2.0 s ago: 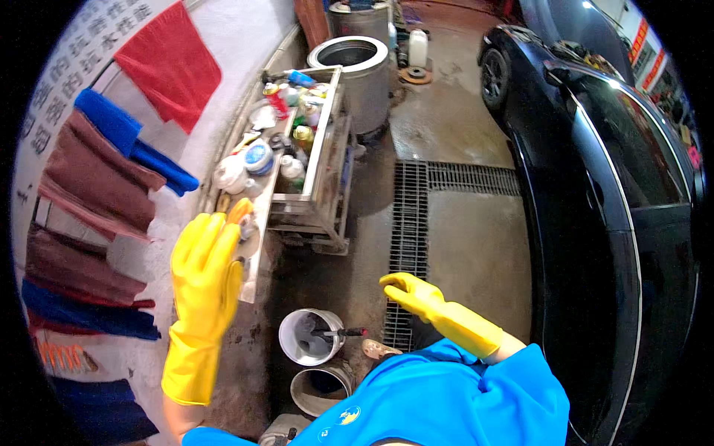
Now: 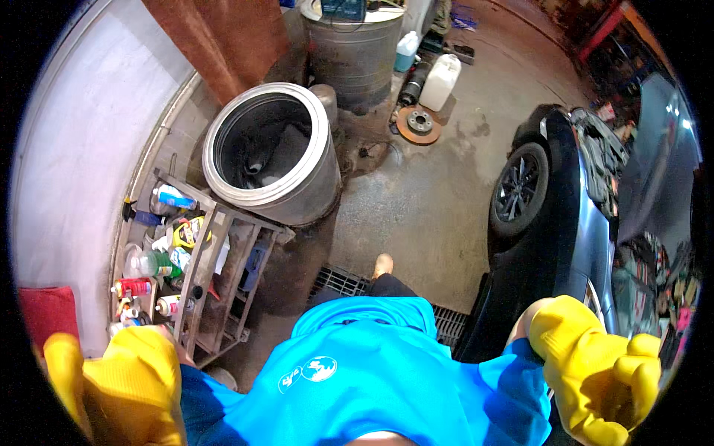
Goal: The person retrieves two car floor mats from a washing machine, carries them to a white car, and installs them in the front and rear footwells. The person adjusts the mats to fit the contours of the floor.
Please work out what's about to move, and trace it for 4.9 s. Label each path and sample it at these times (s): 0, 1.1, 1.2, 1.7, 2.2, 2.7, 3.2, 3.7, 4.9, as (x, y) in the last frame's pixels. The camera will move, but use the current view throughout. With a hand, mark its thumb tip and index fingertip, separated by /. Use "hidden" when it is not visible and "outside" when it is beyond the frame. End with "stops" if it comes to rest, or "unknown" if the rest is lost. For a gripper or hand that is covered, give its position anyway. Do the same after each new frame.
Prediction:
grey carpet car floor mat: (286, 154) (286, 154) (286, 154) (286, 154) (274, 158) (234, 150) (236, 165) (242, 196) (255, 208)
left hand: outside (123, 74)/(119, 59) (126, 103)/(119, 96) (259, 185)/(260, 189) (282, 193)/(285, 195) (277, 152)/(238, 175) (276, 187)/(240, 196) (263, 195)/(237, 223) (278, 190)/(252, 226)

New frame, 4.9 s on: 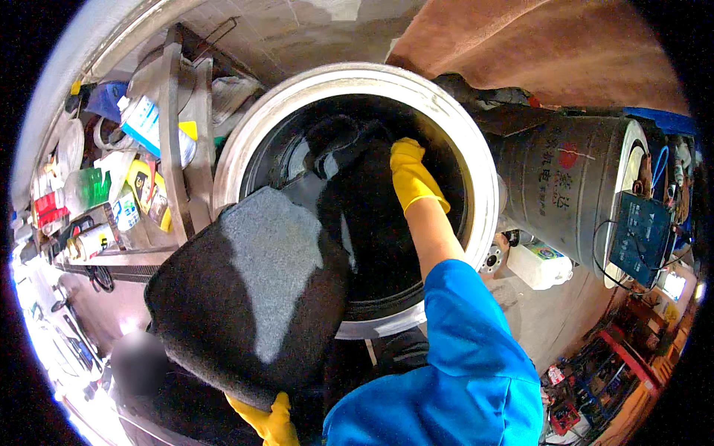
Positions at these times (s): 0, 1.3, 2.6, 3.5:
grey carpet car floor mat: (251, 295) outside outside (112, 410)
dark grey carpet car floor mat: (374, 206) outside (135, 442) (78, 370)
left hand: (283, 398)/(226, 376) outside outside (129, 421)/(126, 423)

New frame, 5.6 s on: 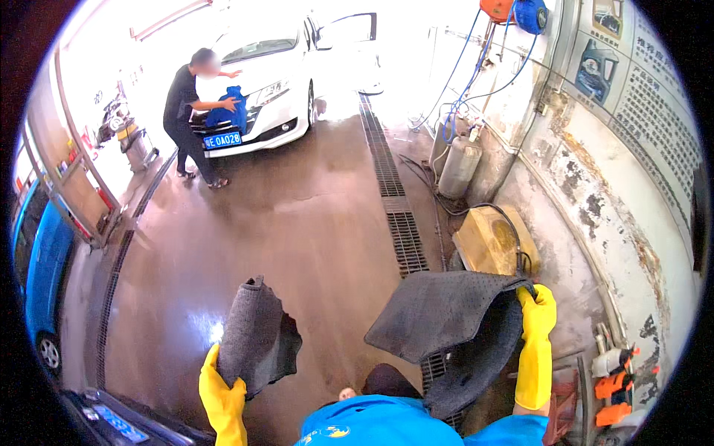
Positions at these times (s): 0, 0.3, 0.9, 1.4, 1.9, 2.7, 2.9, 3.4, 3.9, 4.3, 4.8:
grey carpet car floor mat: (259, 337) (279, 233) (305, 142) (320, 98) (336, 84) (367, 61) (373, 59) (385, 55) (383, 52) (377, 52) (363, 48)
dark grey carpet car floor mat: (457, 323) (426, 216) (397, 127) (390, 91) (392, 74) (399, 60) (401, 57) (402, 52) (398, 46) (390, 44) (380, 42)
left hand: (236, 383)/(215, 350) (263, 238)/(251, 213) (299, 121)/(295, 109) (319, 82)/(317, 74) (336, 68)/(333, 64) (366, 50)/(364, 46) (371, 48)/(370, 45) (382, 45)/(381, 42) (385, 43)/(382, 40) (381, 43)/(378, 40) (370, 39)/(367, 37)
right hand: (520, 289)/(524, 295) (459, 188)/(464, 191) (421, 110)/(426, 113) (406, 81)/(409, 82) (407, 66)/(409, 66) (407, 55)/(409, 56) (409, 53)/(411, 54) (411, 47)/(413, 48) (402, 43)/(403, 44) (394, 40)/(394, 41) (382, 37)/(383, 38)

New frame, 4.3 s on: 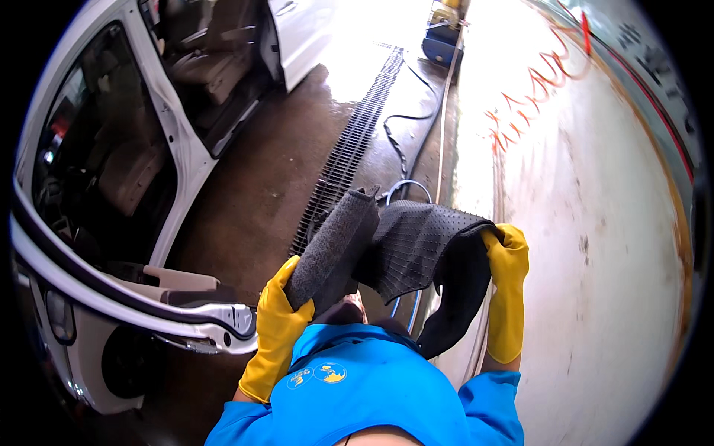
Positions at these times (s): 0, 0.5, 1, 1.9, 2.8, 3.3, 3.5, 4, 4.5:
grey carpet car floor mat: (335, 251) (300, 153) (251, 91) (197, 62) (199, 106) stops
dark grey carpet car floor mat: (433, 256) (413, 140) (381, 67) (287, 38) (249, 26) (245, 33) (244, 33) (240, 45) (215, 59)
left hand: (310, 296)/(294, 262) (290, 165)/(266, 137) (252, 75)/(235, 62) (203, 46)/(193, 40) (180, 82)/(171, 89) (221, 73)/(219, 71) (230, 86)/(225, 82) (238, 70)/(224, 75) (212, 77)/(210, 83)
right hand: (487, 230)/(491, 234) (447, 97)/(453, 103) (400, 44)/(404, 45) (303, 16)/(307, 15) (263, 16)/(262, 15) (255, 22)/(259, 21) (249, 23)/(253, 22) (242, 28)/(243, 28) (222, 44)/(222, 46)

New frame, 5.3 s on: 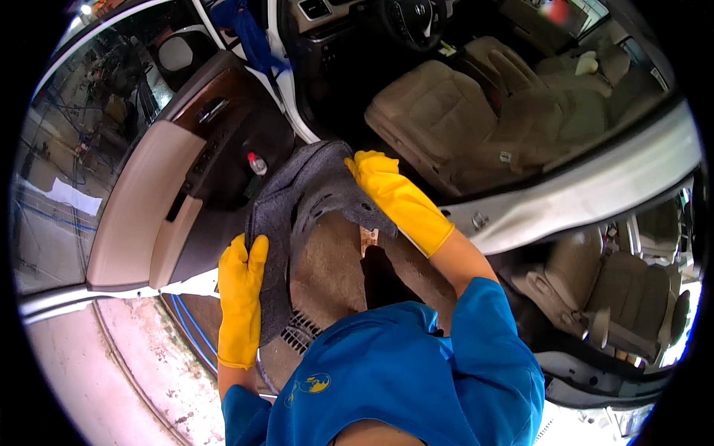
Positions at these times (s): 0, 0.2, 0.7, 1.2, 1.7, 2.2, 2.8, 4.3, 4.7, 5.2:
dark grey carpet car floor mat: (307, 201) (315, 159) (325, 94) (339, 87) (347, 92) (357, 91) (317, 62) (286, 27) (287, 68) (378, 64)
left hand: (262, 240)/(251, 241) (289, 184)/(276, 182) (309, 94)/(299, 93) (311, 83)/(306, 90) (320, 69)/(317, 80) (307, 75)/(303, 84) (297, 78)/(292, 87) (233, 3)/(232, 0) outside (345, 13)/(346, 12)
right hand: (357, 169)/(352, 157) (342, 128)/(345, 124) (352, 66)/(352, 60) (371, 71)/(379, 72) (392, 69)/(399, 72) (405, 66)/(408, 72) (368, 110)/(376, 116) (327, 169)/(321, 160) (322, 161)/(329, 157) (382, 101)/(394, 104)

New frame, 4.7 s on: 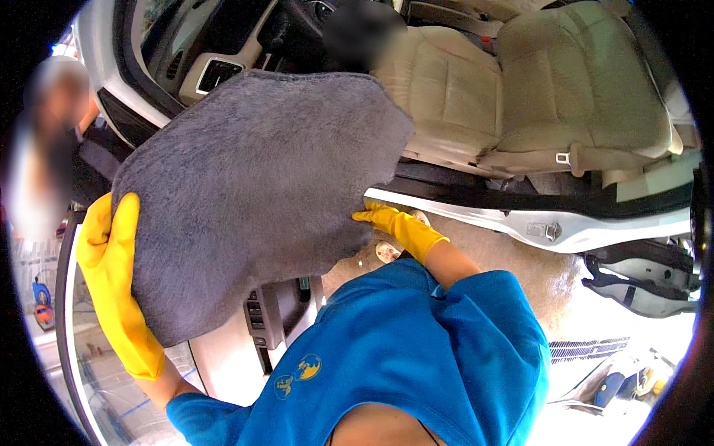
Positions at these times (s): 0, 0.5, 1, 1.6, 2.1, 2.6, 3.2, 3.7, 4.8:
dark grey carpet car floor mat: (259, 184) (389, 150) (444, 225) (531, 87) (513, 56) (482, 10) outside outside hidden
left hand: (130, 204)/(124, 192) (289, 128)/(285, 109) (550, 130)/(524, 113) (336, 22)/outside (303, 24)/outside (298, 31)/outside (311, 41)/(272, 10) (318, 37)/(274, 19) (305, 69)/(274, 56)
right hand: (359, 220)/(360, 206) (413, 180)/(423, 164) (500, 193)/(494, 163) (565, 84)/(567, 54) outside outside outside outside (393, 117)/(394, 112)

